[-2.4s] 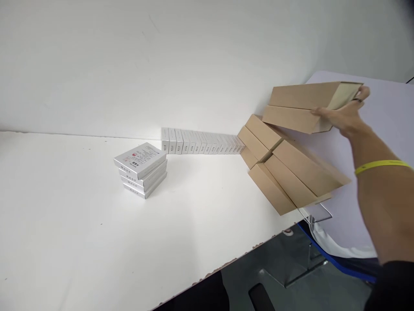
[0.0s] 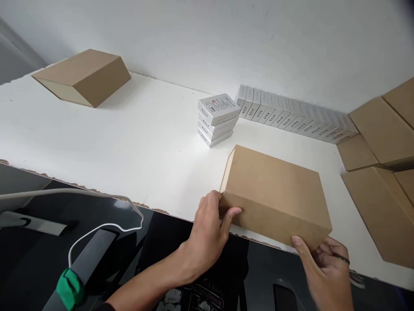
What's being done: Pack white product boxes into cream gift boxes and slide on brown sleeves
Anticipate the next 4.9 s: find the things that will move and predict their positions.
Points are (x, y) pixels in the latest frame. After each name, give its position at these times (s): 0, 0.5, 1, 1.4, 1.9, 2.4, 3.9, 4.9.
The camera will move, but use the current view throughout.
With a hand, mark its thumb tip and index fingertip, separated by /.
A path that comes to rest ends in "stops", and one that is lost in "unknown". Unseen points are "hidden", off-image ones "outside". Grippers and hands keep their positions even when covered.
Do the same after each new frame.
brown gift box with cream hinged lid: (277, 194) (278, 184) (278, 184) (280, 184) (280, 187) (277, 187) (273, 191) (273, 189)
white product box: (219, 108) (219, 108) (225, 95) (244, 141) (263, 185) hidden hidden hidden
white product box: (215, 132) (215, 132) (215, 132) (215, 132) (215, 132) (215, 132) (215, 132) (264, 188)
left hand: (233, 206)/(223, 211) (218, 137)/(194, 118) (250, 115)/(233, 84) (286, 203)/(267, 181) (279, 228)/(268, 181) (266, 220)/(269, 186) (266, 163)/(258, 149) (248, 205)/(252, 180)

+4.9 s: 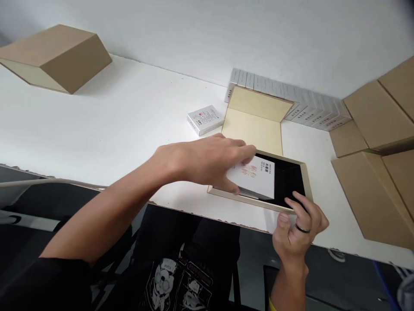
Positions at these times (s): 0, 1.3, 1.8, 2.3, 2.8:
white product box: (252, 175) (280, 190) (280, 190) hidden hidden
white product box: (205, 119) (203, 147) (194, 127) (291, 187) (279, 188)
left hand: (235, 193)/(240, 168) (207, 162)/(206, 120) (197, 157)/(186, 122) (320, 258)/(311, 204) (258, 202)/(261, 178)
right hand: (283, 213)/(285, 200) (289, 218)/(316, 211) (286, 216)/(313, 210) (306, 229)/(340, 210) (262, 208)/(261, 188)

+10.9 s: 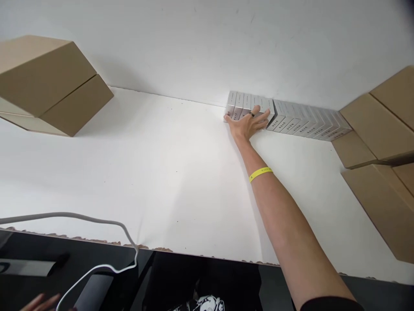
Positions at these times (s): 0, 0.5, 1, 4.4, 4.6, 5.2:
bunch of four white product boxes: (243, 104) (241, 105) (244, 106) (145, 128) stops
right hand: (226, 120)/(255, 109) (223, 115)/(253, 107) (227, 116)/(249, 107) (151, 85)/(156, 76) (237, 115)/(248, 100) (258, 116)/(300, 117)

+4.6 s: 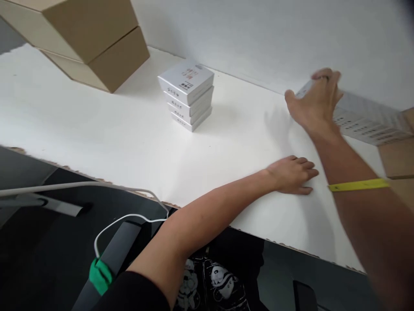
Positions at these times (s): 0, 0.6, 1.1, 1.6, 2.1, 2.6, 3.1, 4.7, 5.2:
bunch of four white product boxes: (317, 97) (322, 96) (322, 96) (326, 95) (323, 96) (323, 95) (321, 95) hidden (287, 121)
left hand: (310, 188)/(314, 175) (307, 184)/(304, 166) (306, 180)/(304, 166) (307, 181)/(303, 167) (305, 181)/(303, 168) (306, 181)/(302, 168) (307, 182)/(302, 167) (311, 192)/(308, 170) (312, 193)/(304, 173)
right hand: (287, 92)/(304, 76) (301, 101)/(352, 108) (297, 104)/(348, 104) (298, 102)/(345, 104) (304, 104)/(348, 104) (298, 105)/(342, 101) (294, 103)/(341, 97) unknown

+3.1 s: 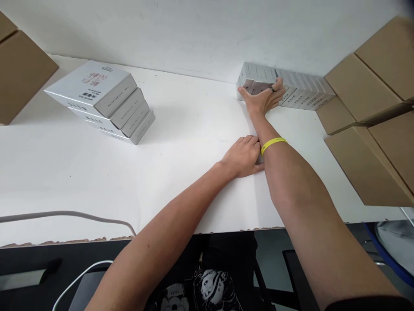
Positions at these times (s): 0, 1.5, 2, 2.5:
bunch of four white product boxes: (259, 79) hidden (225, 108) (229, 103)
left hand: (265, 164)/(259, 151) (271, 172)/(264, 152) stops

